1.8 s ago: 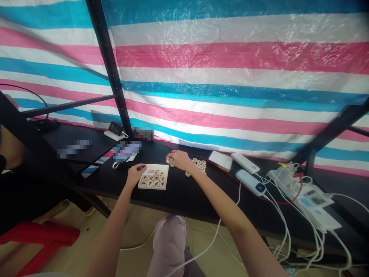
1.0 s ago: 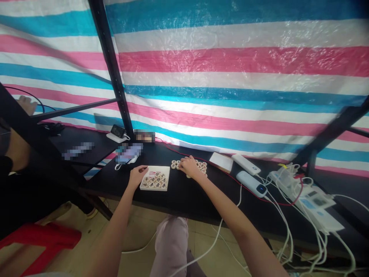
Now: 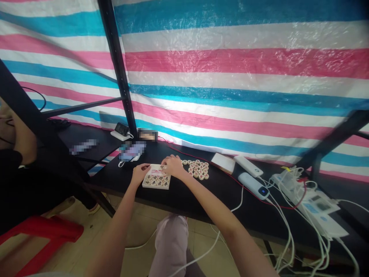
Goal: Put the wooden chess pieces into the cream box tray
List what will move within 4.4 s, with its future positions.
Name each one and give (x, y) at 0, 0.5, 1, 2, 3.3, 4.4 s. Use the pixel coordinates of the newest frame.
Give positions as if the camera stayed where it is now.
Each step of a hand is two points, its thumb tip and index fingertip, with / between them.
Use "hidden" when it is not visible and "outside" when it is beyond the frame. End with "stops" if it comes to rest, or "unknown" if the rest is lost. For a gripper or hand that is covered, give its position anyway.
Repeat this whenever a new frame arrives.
round wooden chess piece: (164, 166) (189, 165) (187, 164) hidden hidden hidden
round wooden chess piece: (166, 174) (166, 174) (166, 174) (167, 170) (189, 162) hidden
round wooden chess piece: (165, 179) (165, 179) (165, 179) (165, 179) (165, 179) (190, 165)
right hand: (162, 169)/(163, 166) (187, 168)/(186, 166) (187, 166)/(186, 164) (167, 171)/(167, 169) (187, 165)/(188, 162) (191, 165)/(188, 164)

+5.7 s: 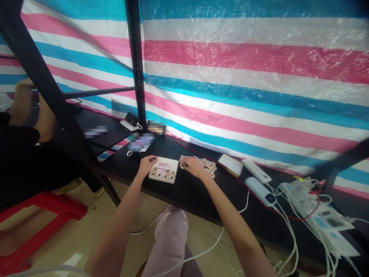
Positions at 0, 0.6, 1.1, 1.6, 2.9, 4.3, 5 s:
round wooden chess piece: (161, 171) (161, 171) (161, 171) (161, 171) (190, 168) hidden hidden
round wooden chess piece: (155, 169) (155, 169) (155, 169) (155, 169) (155, 169) (152, 169) (193, 166)
right hand: (184, 167)/(181, 167) (184, 169)/(182, 168) (181, 167)/(181, 170) (182, 164)/(180, 166) (189, 169)/(187, 169) (153, 172)/(153, 168) (191, 166)/(192, 165)

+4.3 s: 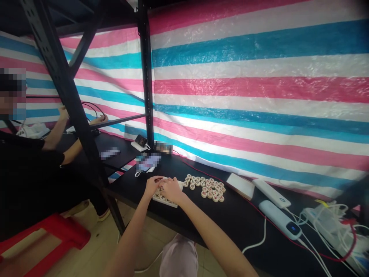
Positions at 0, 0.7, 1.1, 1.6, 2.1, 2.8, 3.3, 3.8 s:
round wooden chess piece: (160, 189) (200, 186) (200, 188) (197, 186) hidden hidden hidden hidden
right hand: (161, 192)/(161, 188) (199, 185)/(199, 185) (200, 188)/(202, 190) (196, 187)/(196, 189) (181, 188)/(178, 187) (199, 187)/(199, 184) stops

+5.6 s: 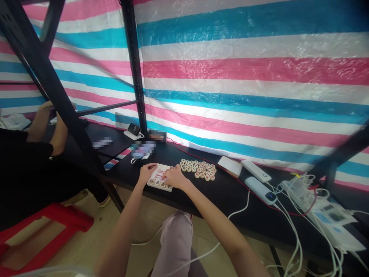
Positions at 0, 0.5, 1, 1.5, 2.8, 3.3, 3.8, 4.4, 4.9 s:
round wooden chess piece: (163, 183) (169, 176) (181, 173) (179, 169) hidden hidden hidden hidden hidden
round wooden chess piece: (168, 186) (168, 186) (168, 186) (168, 186) (168, 182) (186, 175) (182, 178) (186, 171) hidden
right hand: (164, 182)/(164, 181) (168, 178)/(169, 175) (182, 175)/(180, 170) (182, 170)/(181, 171) (166, 185)/(165, 180) (185, 178)/(186, 170) (184, 181)/(180, 176) (185, 173)/(186, 174) (184, 170)/(181, 165)

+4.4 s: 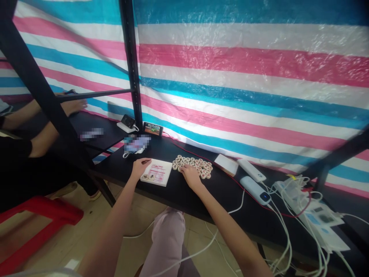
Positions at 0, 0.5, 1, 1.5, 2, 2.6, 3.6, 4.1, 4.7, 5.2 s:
round wooden chess piece: (150, 178) (150, 178) (153, 178) (156, 167) (159, 175) (156, 175) (187, 171) (184, 171) hidden hidden
round wooden chess piece: (145, 176) (145, 176) (145, 176) (145, 176) (145, 176) (145, 176) (145, 176) (145, 176) (145, 176) (174, 167)
right hand: (180, 170)/(180, 171) (179, 167)/(176, 161) (153, 180)/(152, 177) (161, 169)/(156, 171) (160, 178)/(159, 172) (152, 178)/(155, 174) (188, 172)/(187, 170) (185, 172)/(185, 170) (148, 179)/(146, 176) (169, 170)/(171, 167)

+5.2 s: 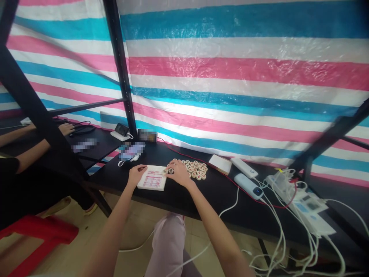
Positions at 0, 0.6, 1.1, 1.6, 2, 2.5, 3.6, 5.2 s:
folded paper chessboard with red lines: (153, 179) (153, 179) (153, 179) (153, 179) (153, 179) (151, 188) (201, 192) (204, 190)
round wooden chess piece: (170, 171) (188, 172) (187, 173) hidden hidden hidden hidden hidden
right hand: (165, 174)/(167, 171) (185, 174)/(188, 172) (185, 175)/(188, 172) (187, 175)/(187, 173) (192, 176)/(190, 176) (157, 187)/(154, 181) (205, 189)/(206, 183) (214, 185)/(213, 179)

